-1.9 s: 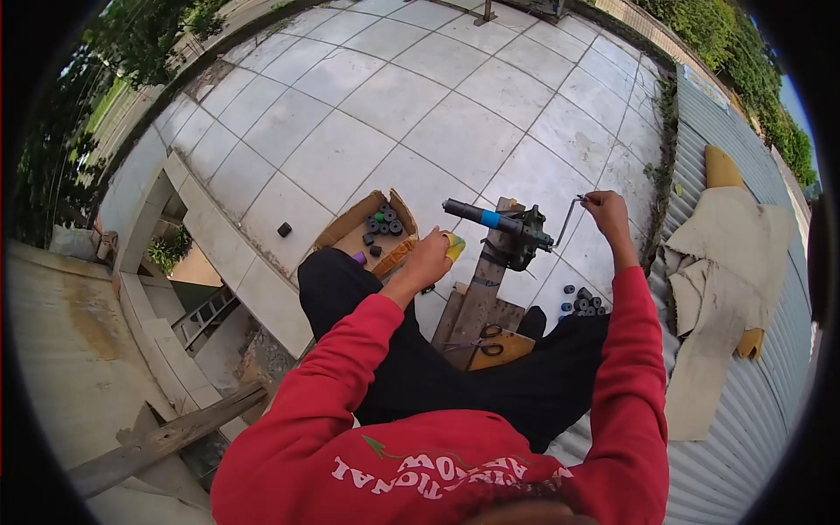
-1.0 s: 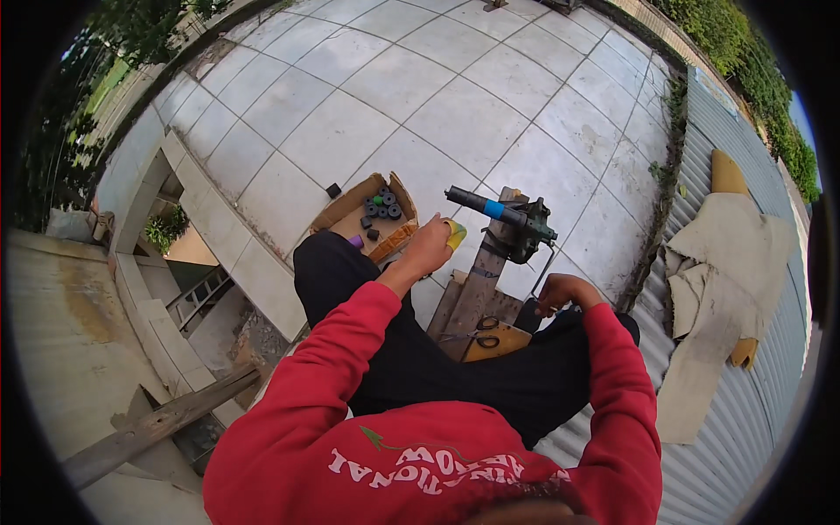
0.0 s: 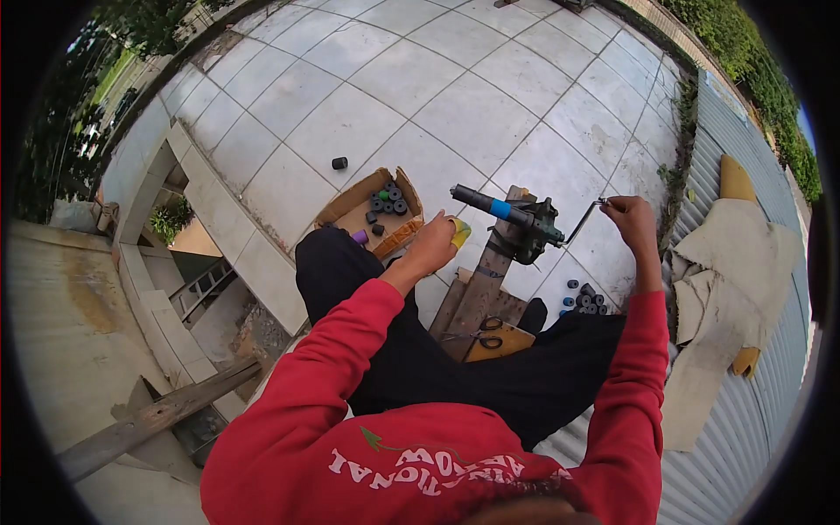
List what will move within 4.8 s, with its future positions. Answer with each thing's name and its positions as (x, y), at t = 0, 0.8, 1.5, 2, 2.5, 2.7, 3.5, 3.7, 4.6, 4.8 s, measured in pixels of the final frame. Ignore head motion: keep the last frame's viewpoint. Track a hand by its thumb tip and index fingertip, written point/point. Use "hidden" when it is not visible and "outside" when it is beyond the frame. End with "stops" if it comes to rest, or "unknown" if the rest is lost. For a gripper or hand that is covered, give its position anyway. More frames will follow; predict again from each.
metal crank handle of the thread winder: (581, 222) (547, 262) (579, 219) (574, 260) (549, 274) (549, 262) (572, 220) (578, 217) (567, 268) (557, 278)
black thread spool: (340, 163) (359, 178) hidden hidden hidden (369, 173) (400, 158) (410, 174) (460, 196) (451, 170)
right hand: (605, 209)/(610, 208) (542, 285)/(548, 286) (597, 200)/(602, 196) (595, 284)/(599, 284) (544, 310)/(551, 312) (539, 288)/(546, 289) (580, 203)/(585, 200) (594, 198)/(598, 194) (584, 301)/(587, 300) (559, 319)/(562, 321)

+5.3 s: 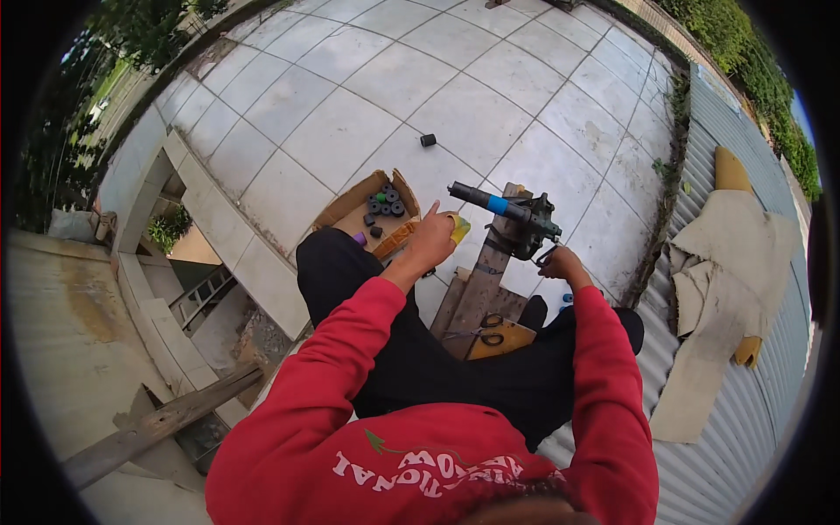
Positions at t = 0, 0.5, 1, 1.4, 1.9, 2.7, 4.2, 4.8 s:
metal crank handle of the thread winder: (546, 253) (562, 218) (577, 215) (570, 257) (547, 270) (567, 217) (577, 246) (555, 274)
black thread spool: (428, 140) (438, 158) (424, 154) (422, 193) (427, 289) hidden (518, 170) (490, 136)
right hand: (540, 273)/(545, 271) (566, 208)/(571, 206) (597, 198)/(602, 193) (592, 284)/(596, 283) (543, 303)/(549, 300) (574, 203)/(578, 200) (599, 261)/(603, 256) (560, 316)/(562, 315)

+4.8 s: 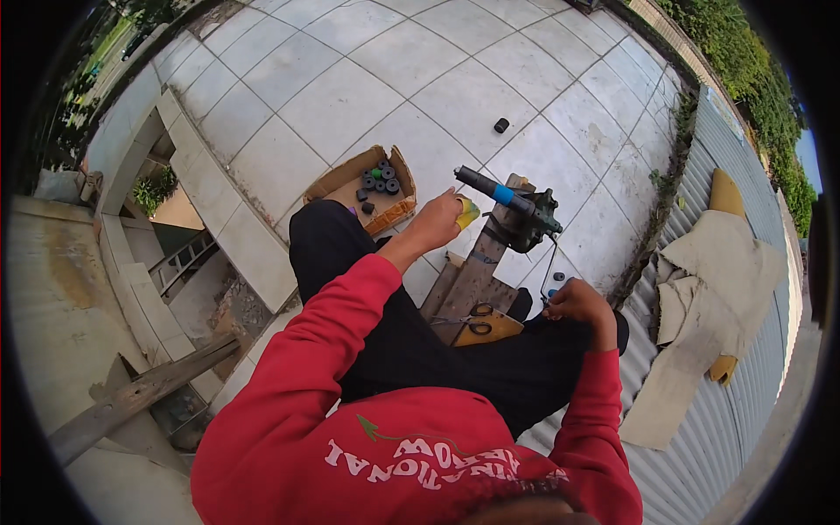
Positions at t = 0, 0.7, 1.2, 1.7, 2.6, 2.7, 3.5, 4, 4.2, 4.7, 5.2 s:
metal crank handle of the thread winder: (549, 269) (539, 251) (555, 219) (570, 209) (546, 268) (543, 267) (556, 223) (575, 213) (579, 218) (558, 263) (536, 254)
black thread spool: (501, 125) (452, 83) (431, 107) (422, 134) hidden hidden hidden (451, 245) (450, 245) (453, 244) (442, 247)
right hand: (549, 312)/(552, 311) (529, 271)/(535, 272) (560, 216)/(563, 213) (590, 193)/(594, 191) (548, 312)/(549, 309) (542, 310)/(544, 307) (559, 220)/(562, 216) (596, 197)/(600, 194) (606, 212)/(611, 208) (567, 304)/(567, 303) (531, 279)/(535, 278)

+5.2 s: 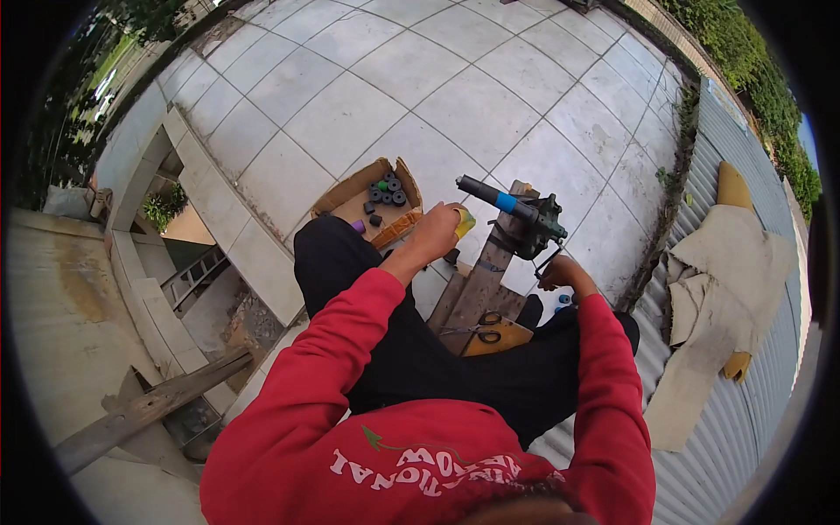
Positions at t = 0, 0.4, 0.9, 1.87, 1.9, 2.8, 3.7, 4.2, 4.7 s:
metal crank handle of the thread winder: (547, 260) (568, 225) (584, 217) (551, 268) (552, 265) (581, 214) (563, 271) (551, 264) (561, 238)
right hand: (542, 285)/(547, 284) (569, 224)/(573, 219) (607, 200)/(612, 197) (542, 301)/(550, 302) (542, 296)/(549, 297) (598, 198)/(603, 195) (569, 311)/(573, 312) (542, 299)/(551, 297) (556, 243)/(562, 240)

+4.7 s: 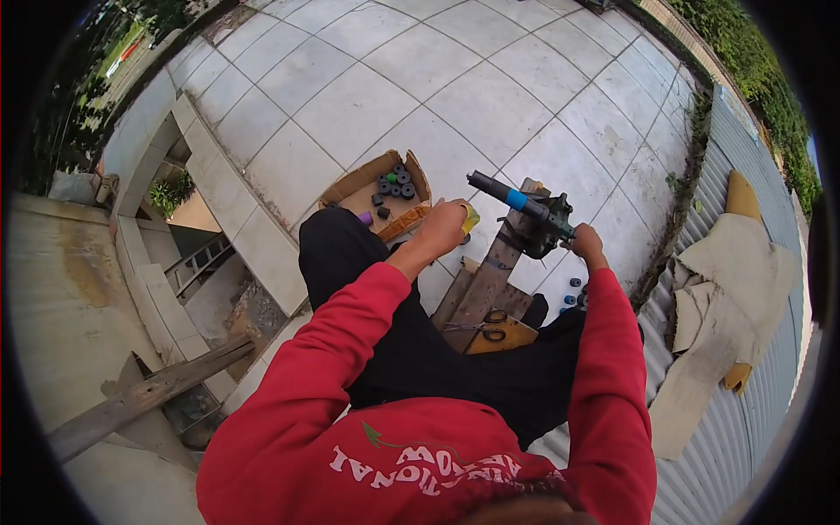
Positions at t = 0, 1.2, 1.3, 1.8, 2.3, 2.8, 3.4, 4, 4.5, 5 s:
metal crank handle of the thread winder: (568, 239) (588, 258) (580, 265) (556, 263) (576, 220) (597, 219) (576, 268) (559, 264) (563, 248) (574, 227)
black thread spool: (466, 239) hidden hidden hidden hidden hidden (417, 236) (421, 234) (417, 234) hidden
left hand: (457, 226)/(463, 220) (462, 229)/(468, 223) (462, 228)/(468, 223) (463, 229)/(471, 225) (467, 233)/(469, 229) (468, 230)/(473, 227) (467, 230)/(480, 222) (473, 226)/(485, 216) (480, 224)/(480, 218) (474, 223)/(472, 219)
right hand: (563, 243)/(570, 241) (610, 279)/(615, 275) (596, 299)/(601, 295) (549, 293)/(554, 290) (580, 218)/(585, 214) (623, 209)/(628, 206) (584, 309)/(588, 309) (548, 296)/(553, 294) (551, 263)/(558, 258) (573, 225)/(578, 222)

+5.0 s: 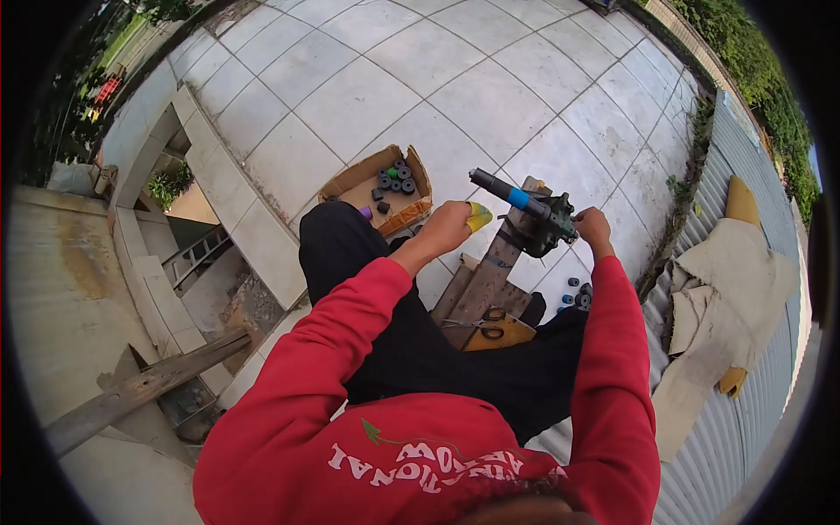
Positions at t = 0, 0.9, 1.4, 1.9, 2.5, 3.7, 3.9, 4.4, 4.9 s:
metal crank handle of the thread winder: (572, 227) (595, 219) (577, 266) (556, 267) (556, 257) (583, 219) (588, 216) (596, 234) (571, 271)
black thread spool: hidden hidden hidden (473, 227) (462, 155) (420, 100) (407, 101) (411, 148) (451, 131)
right hand: (572, 225)/(577, 222) (620, 207)/(625, 204) (587, 307)/(589, 308) (545, 305)/(550, 306) (544, 282)/(547, 281) (589, 208)/(593, 205) (604, 200)/(608, 197) (623, 238)/(628, 236) (572, 314)/(574, 316)

